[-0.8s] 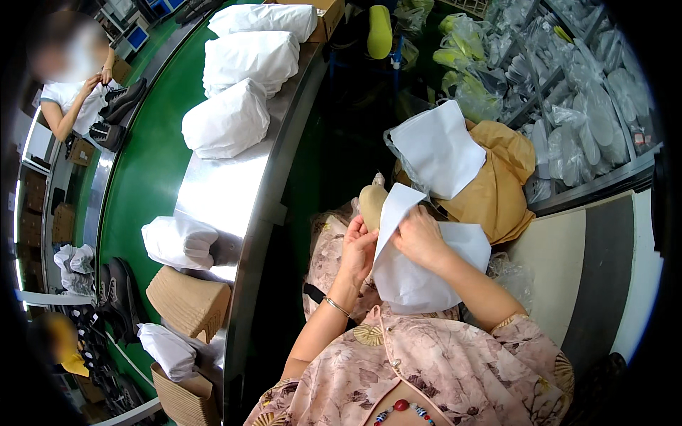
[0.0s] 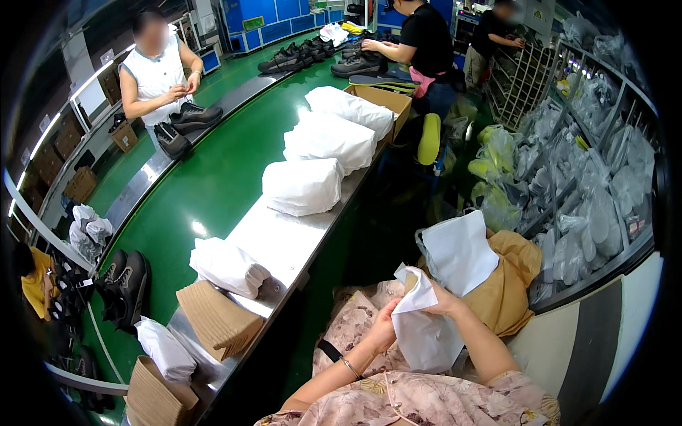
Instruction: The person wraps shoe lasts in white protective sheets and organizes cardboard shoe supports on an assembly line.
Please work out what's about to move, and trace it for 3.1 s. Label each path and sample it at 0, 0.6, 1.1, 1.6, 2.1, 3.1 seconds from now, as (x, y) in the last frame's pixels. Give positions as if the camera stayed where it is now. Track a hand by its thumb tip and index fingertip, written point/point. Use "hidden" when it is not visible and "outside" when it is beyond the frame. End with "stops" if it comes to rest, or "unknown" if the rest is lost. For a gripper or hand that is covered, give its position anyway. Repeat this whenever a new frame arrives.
white protective wrapping sheet: (426, 325) (450, 309) (434, 324) (425, 332) (426, 275) (387, 294)
left hand: (409, 312)/(411, 301) (410, 292)/(398, 267) (395, 288)/(396, 277) (385, 281)/(381, 276) (406, 292)/(389, 268) (362, 278)/(382, 271)
right hand: (406, 308)/(406, 273) (411, 292)/(423, 250) (392, 304)/(404, 263) (381, 312)/(397, 268) (388, 255)/(429, 219) (415, 269)/(395, 272)

